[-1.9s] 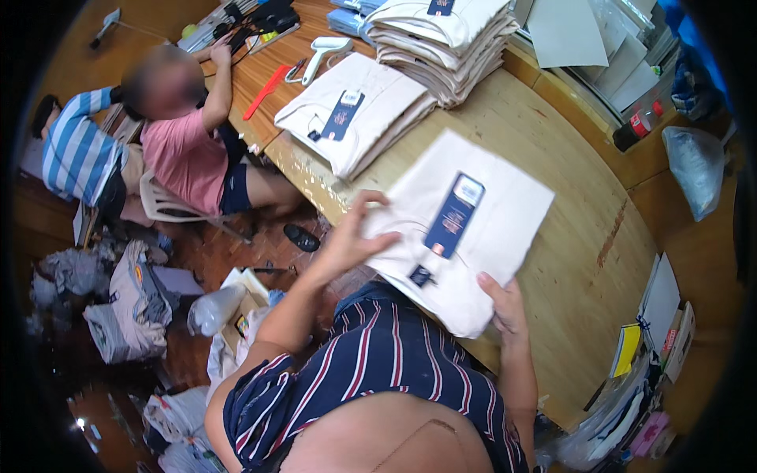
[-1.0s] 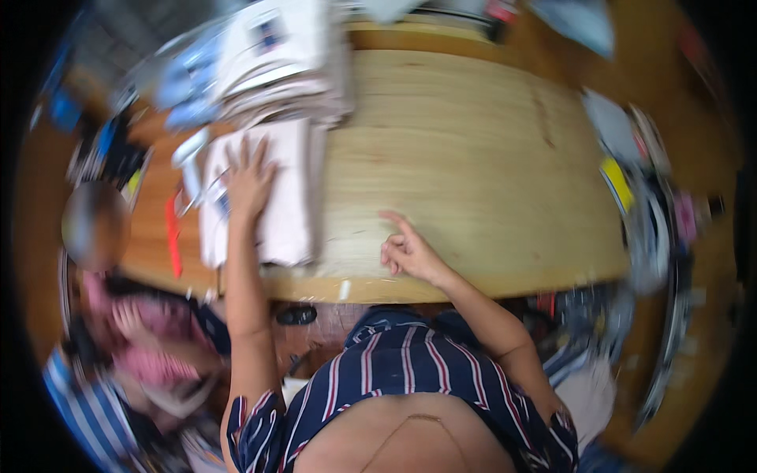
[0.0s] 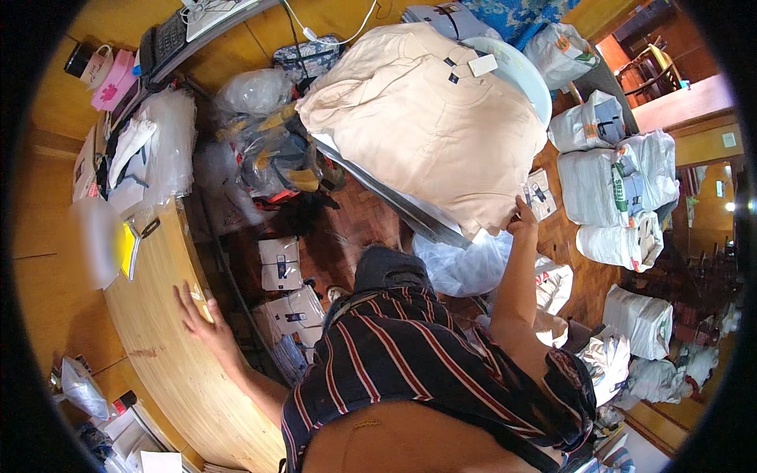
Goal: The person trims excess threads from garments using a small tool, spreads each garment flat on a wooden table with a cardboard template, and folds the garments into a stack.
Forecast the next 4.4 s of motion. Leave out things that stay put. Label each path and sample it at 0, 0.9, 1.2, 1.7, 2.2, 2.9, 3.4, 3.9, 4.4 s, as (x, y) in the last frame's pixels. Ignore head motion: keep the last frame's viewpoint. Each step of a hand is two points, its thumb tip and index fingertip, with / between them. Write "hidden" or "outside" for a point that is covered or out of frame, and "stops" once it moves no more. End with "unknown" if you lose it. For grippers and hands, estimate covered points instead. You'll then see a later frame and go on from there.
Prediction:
cream long-sleeved shirt: (426, 124) (270, 360) (237, 448) (201, 423) (223, 381) (203, 397) (201, 385) stops
left hand: (208, 298)/(184, 284) (275, 444)/(265, 450) outside outside (246, 441)/(237, 443) (276, 464)/(267, 468) (227, 426)/(211, 423) (243, 426)/(239, 427) (248, 428)/(241, 428)
right hand: (517, 195)/(514, 199) (280, 224)/(277, 224) (121, 247)/(119, 237) (74, 335)/(61, 335) (164, 315)/(151, 304) (221, 410)/(219, 419) (218, 402)/(219, 411) (223, 412)/(225, 418) (231, 412)/(229, 414)

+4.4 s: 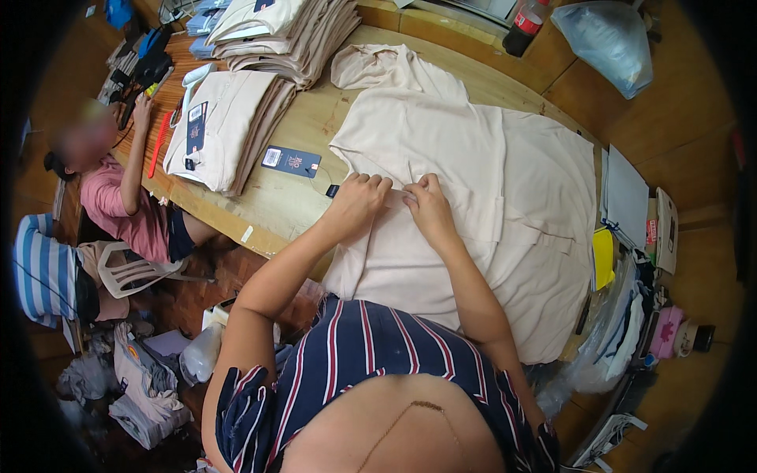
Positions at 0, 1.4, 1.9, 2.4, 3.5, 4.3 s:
cream long-sleeved shirt: (467, 207) (462, 207) (453, 210) (454, 212) (454, 218) (459, 220)
black thread snips: (582, 315) (582, 315) (582, 315) (582, 315) (583, 318) (407, 234)
left hand: (375, 201)/(382, 190) (372, 179)/(370, 167) (348, 188)/(349, 183) (358, 207)/(363, 197) (367, 220)/(368, 216) (377, 231)/(375, 225)
right hand: (409, 200)/(408, 190) (418, 192)/(423, 184) (445, 193)/(450, 176) (465, 216)/(466, 213) (579, 327)/(587, 328) (411, 240)/(415, 227)

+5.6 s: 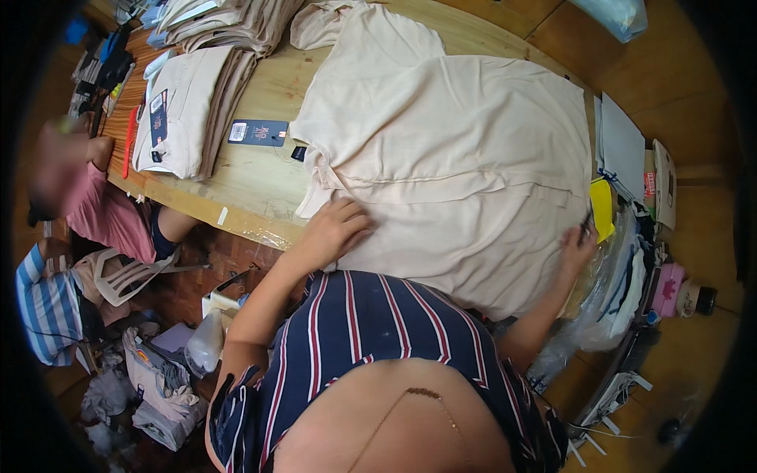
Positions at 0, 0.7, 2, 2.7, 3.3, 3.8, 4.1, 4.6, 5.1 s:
cream long-sleeved shirt: (447, 180) (435, 171) (437, 157) (447, 159) (443, 161) (444, 158) (446, 157) (435, 161) (423, 158)
black thread snips: (585, 225) (476, 189) (364, 132) (392, 110) (385, 119) (367, 135) (374, 128) (419, 122) (613, 271)
left hand: (362, 238)/(367, 222) (311, 135)/(317, 126) (333, 128)/(333, 129) (339, 126)/(340, 125) (353, 135)/(351, 132) (349, 125)/(348, 127) (346, 124)/(345, 129) (290, 128)/(296, 136) (279, 210)/(260, 199)
right hand: (575, 226)/(580, 223) (485, 189)/(483, 175) (368, 143)/(376, 130) (389, 116)/(395, 114) (381, 128)/(390, 128) (373, 147)/(382, 139) (378, 141)/(387, 132) (424, 132)/(430, 118) (610, 258)/(622, 266)

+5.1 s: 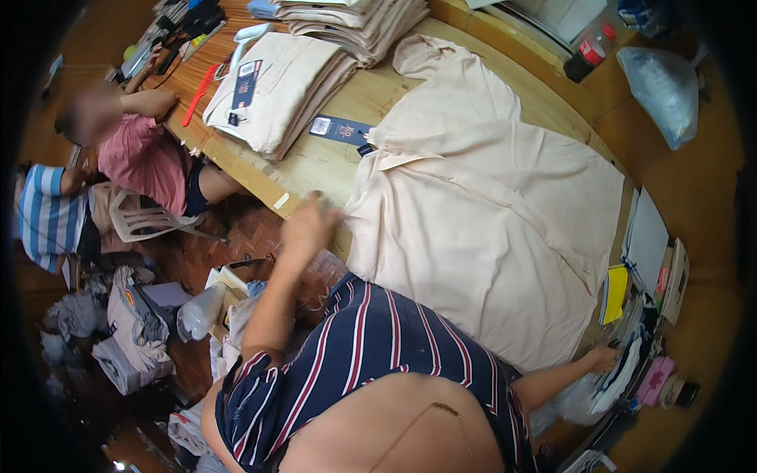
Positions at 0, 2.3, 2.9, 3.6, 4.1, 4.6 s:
cream long-sleeved shirt: (479, 207) (510, 114) (480, 205) (481, 203) (473, 208) (465, 210)
left hand: (335, 214)/(318, 198) (353, 54)/(368, 48) (322, 208)/(319, 186) (392, 139)/(390, 114) (385, 76)/(376, 66) (361, 86)/(357, 77)
right hand: (612, 337)/(620, 346) (622, 320)/(624, 312) (555, 365)/(565, 351) (561, 305)/(578, 295) (589, 222)/(602, 212) (625, 249)/(635, 245)

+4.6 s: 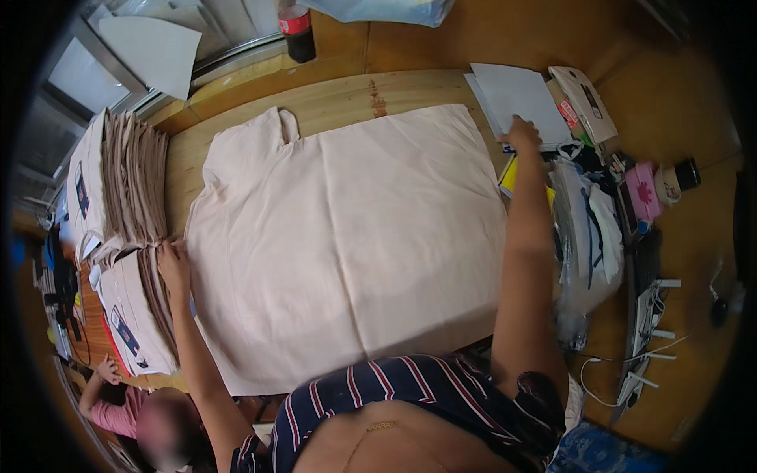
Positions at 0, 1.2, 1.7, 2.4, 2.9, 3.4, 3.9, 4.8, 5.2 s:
cream long-sleeved shirt: (337, 248) (348, 268) (350, 243) (344, 249) (349, 244) (349, 244) (349, 244) (348, 297) (339, 304)
grey cardboard template sheet: (520, 104) (276, 212) (321, 269) (314, 277) (277, 297) (272, 300) (289, 322) stops
left hand: (180, 246)/(173, 240) (196, 265)/(196, 266) (190, 274)/(180, 265) (195, 249)/(186, 244) (233, 351)/(224, 345) (254, 353)/(241, 343) (219, 180)/(209, 180) (247, 359)/(233, 334) (250, 356)/(241, 343)
right hand: (508, 132)/(515, 119) (370, 274)/(364, 248) (474, 192)/(483, 173) (360, 263)/(354, 232) (321, 295)/(312, 270) (322, 289)/(316, 264) (479, 124)/(481, 110) (540, 283)/(543, 277) (474, 233)/(467, 222)

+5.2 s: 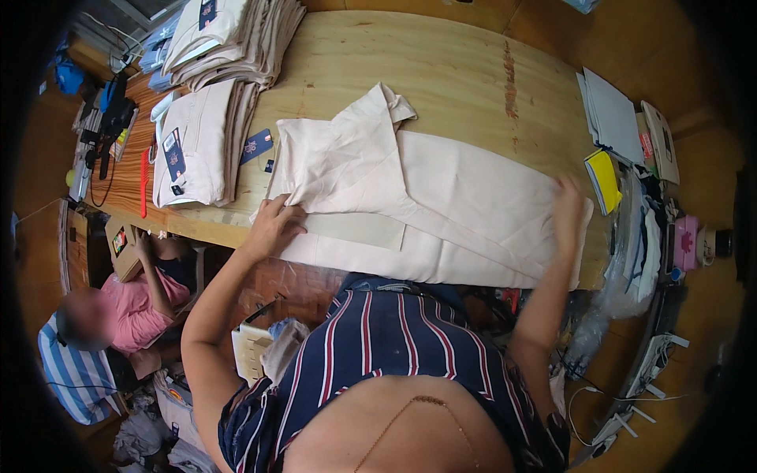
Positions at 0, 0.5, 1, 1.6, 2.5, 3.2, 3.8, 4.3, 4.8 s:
cream long-sleeved shirt: (420, 207) (409, 195) (417, 208) (434, 214) (443, 186) (438, 233) (442, 205) (399, 196) (389, 179)
left hand: (301, 231)/(302, 211) (305, 230)/(290, 191) (289, 221)/(295, 184) (322, 165)/(321, 137) (233, 219)/(222, 211) (246, 306)/(240, 274) (365, 158)/(358, 127) (276, 194)/(274, 179) (275, 210)/(271, 192)
right hand: (558, 189)/(554, 178) (438, 64)/(430, 54) (318, 363)/(298, 360) (522, 221)/(527, 203) (576, 235)/(578, 212) (604, 297)/(607, 288) (573, 196)/(592, 187) (390, 212)/(378, 176) (435, 41)/(442, 41)

